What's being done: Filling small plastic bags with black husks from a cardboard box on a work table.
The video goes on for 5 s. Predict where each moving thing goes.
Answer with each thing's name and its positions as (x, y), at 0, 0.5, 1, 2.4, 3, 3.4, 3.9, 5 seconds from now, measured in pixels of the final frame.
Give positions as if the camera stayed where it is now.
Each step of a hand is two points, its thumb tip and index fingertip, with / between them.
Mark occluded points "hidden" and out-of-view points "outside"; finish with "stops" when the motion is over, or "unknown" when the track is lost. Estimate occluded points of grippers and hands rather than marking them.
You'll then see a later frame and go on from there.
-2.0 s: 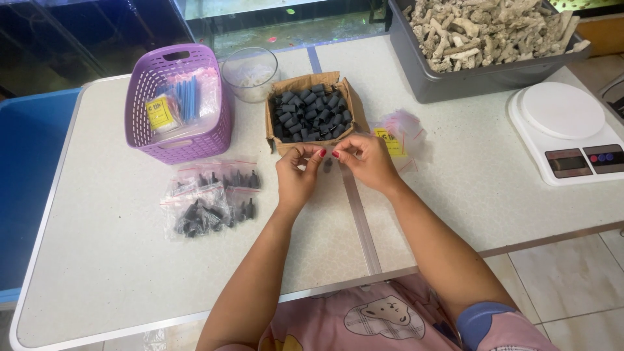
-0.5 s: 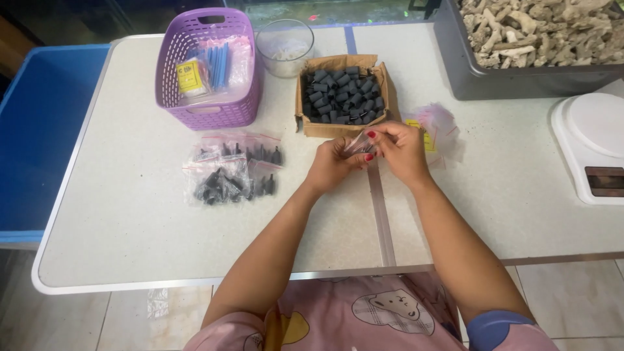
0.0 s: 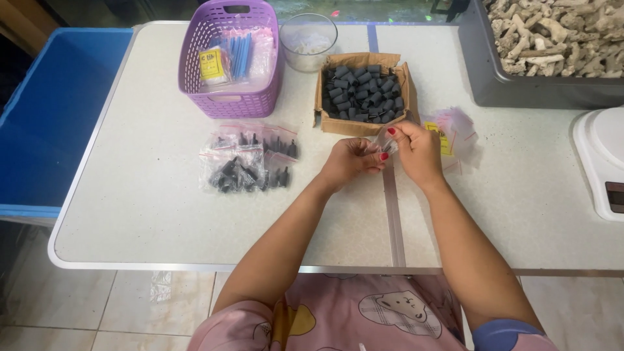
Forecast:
small clear zip bag with a black husk: (381, 143) (378, 136) (262, 163) (273, 168) stops
small clear zip bag: hidden hidden hidden hidden hidden (470, 127) (385, 143) (375, 130)
left hand: (385, 158)/(383, 153) (377, 153)/(369, 148) (270, 164)/(250, 155) (372, 134)/(362, 123) (368, 143)/(368, 141) (372, 145)/(372, 142) (389, 149)/(387, 150) (373, 137)/(372, 140)
right hand: (390, 125)/(385, 133) (405, 117)/(406, 124) (404, 120)/(404, 126) (461, 155)/(461, 152) (467, 148)/(464, 151) (478, 116)/(478, 116) (384, 133)/(385, 135) (376, 140)/(379, 136)

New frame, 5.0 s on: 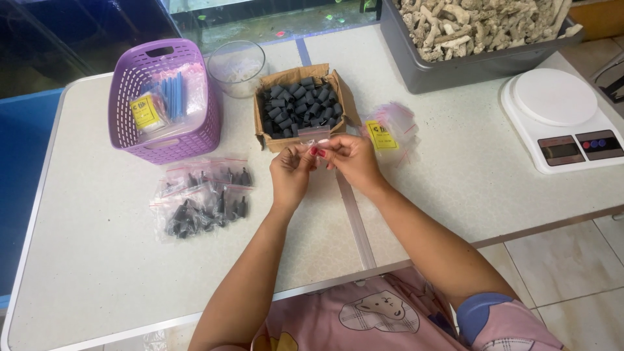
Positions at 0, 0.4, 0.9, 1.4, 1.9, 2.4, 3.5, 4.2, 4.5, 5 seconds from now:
small clear zip bag: (314, 141) (321, 137) (314, 139) (318, 150) (316, 149) (318, 152) (316, 156) (316, 164) stops

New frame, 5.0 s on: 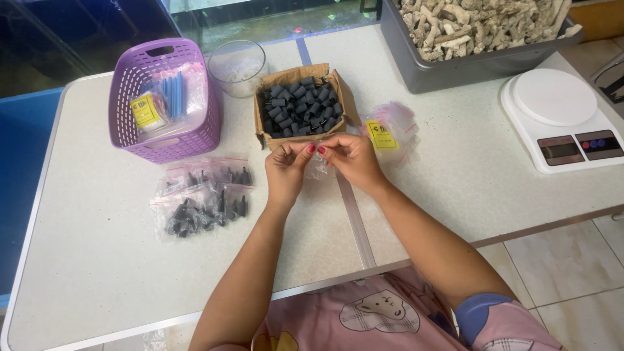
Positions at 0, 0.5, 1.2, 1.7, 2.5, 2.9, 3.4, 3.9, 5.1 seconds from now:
small clear zip bag: (318, 163) (316, 165) (318, 163) (315, 163) (323, 146) (316, 138) (311, 136) (317, 142) (312, 151)
left hand: (316, 143)/(314, 143) (320, 145)/(311, 149) (328, 151)/(316, 152) (321, 144)/(314, 144) (320, 144)/(316, 136) (322, 149)/(314, 150) (316, 147)/(313, 151) (316, 142)/(310, 141) (334, 162)/(315, 130)
right hand: (317, 148)/(316, 147) (317, 148)/(312, 144) (322, 142)/(319, 146) (322, 145)/(326, 144) (318, 151)/(330, 150) (324, 141)/(325, 145) (315, 152)/(317, 139) (320, 151)/(318, 149) (319, 156)/(323, 155)

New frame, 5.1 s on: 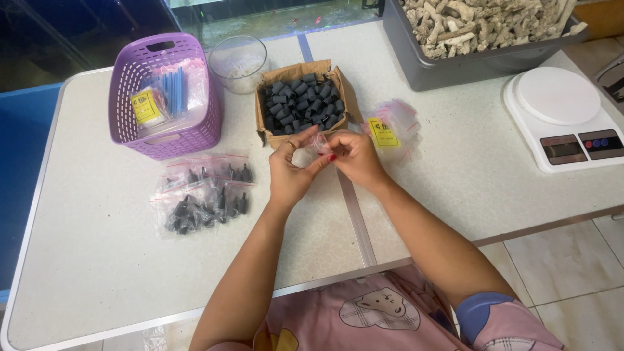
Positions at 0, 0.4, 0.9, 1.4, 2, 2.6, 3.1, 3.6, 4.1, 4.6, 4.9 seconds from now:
small clear zip bag: (314, 147) (307, 148) (320, 159) (319, 158) (313, 156) (310, 156) (308, 152) (310, 153) (314, 153) stops
black cylindrical husk: hidden hidden hidden hidden hidden (290, 90) (324, 121) (325, 138) (320, 148) (320, 153) (317, 155)
left hand: (336, 159)/(317, 126) (326, 148)/(315, 131) (334, 164)/(330, 152) (335, 167)/(328, 152) (331, 158)/(312, 156) (327, 159)/(308, 156) (321, 154)/(308, 152) (322, 153)/(315, 143) (327, 156)/(318, 144) (331, 157)/(320, 148) (332, 159)/(321, 148)
right hand: (320, 153)/(325, 152) (327, 145)/(319, 139) (326, 156)/(324, 141) (319, 158)/(320, 147) (309, 108)/(306, 102) (292, 94)/(287, 89) (327, 128)/(329, 111) (332, 137)/(331, 126) (326, 145)/(325, 138) (324, 147)/(321, 143) (325, 149)/(322, 146)

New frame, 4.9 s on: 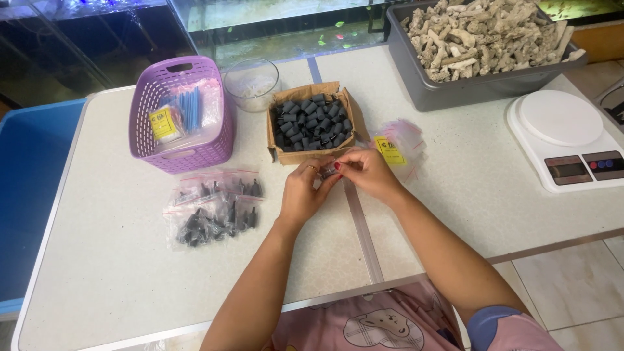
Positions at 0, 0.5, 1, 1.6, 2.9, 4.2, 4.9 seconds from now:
small clear zip bag: (327, 173) (323, 174) (325, 172) (338, 160) (340, 169) (333, 171) (333, 174)
black cylindrical husk: (328, 172) (320, 178) (320, 177) (334, 165) (340, 176) (333, 177) (334, 180)
left hand: (342, 176)/(332, 165) (340, 177)/(329, 171) (341, 180)/(329, 166) (325, 162)/(325, 164) (339, 171)/(333, 162) (327, 161)/(327, 161) (328, 162)/(328, 163)
right hand: (335, 166)/(332, 163) (327, 173)/(330, 177) (332, 166)/(330, 177) (348, 148)/(342, 150) (341, 161)/(339, 150) (333, 169)/(333, 166) (333, 167)/(332, 166)

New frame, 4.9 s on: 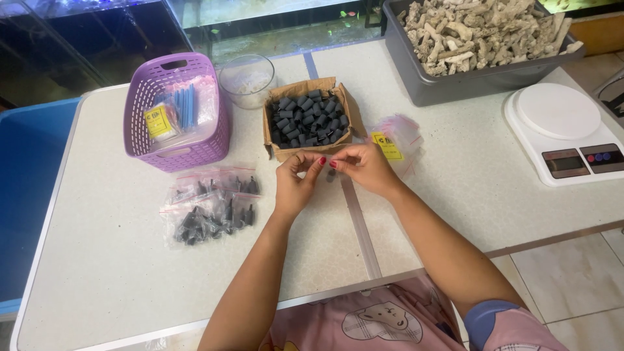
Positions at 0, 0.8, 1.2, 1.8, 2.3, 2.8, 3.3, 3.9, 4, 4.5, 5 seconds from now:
left hand: (325, 158)/(325, 159) (327, 159)/(326, 158) (328, 160)/(326, 162) (326, 160)/(325, 162) (320, 157)/(321, 159) (322, 156)/(321, 158) (320, 158)/(319, 162) (341, 176)/(338, 169) (340, 179)/(336, 173) (344, 182)/(342, 174) (334, 191)/(332, 184)
right hand: (329, 163)/(328, 162) (330, 162)/(329, 159) (330, 163)/(329, 160) (330, 163)/(328, 163) (332, 160)/(329, 158) (333, 159)/(331, 160) (327, 164)/(328, 156) (336, 151)/(335, 154) (337, 149)/(335, 149) (339, 147)/(339, 158) (338, 147)/(336, 155)

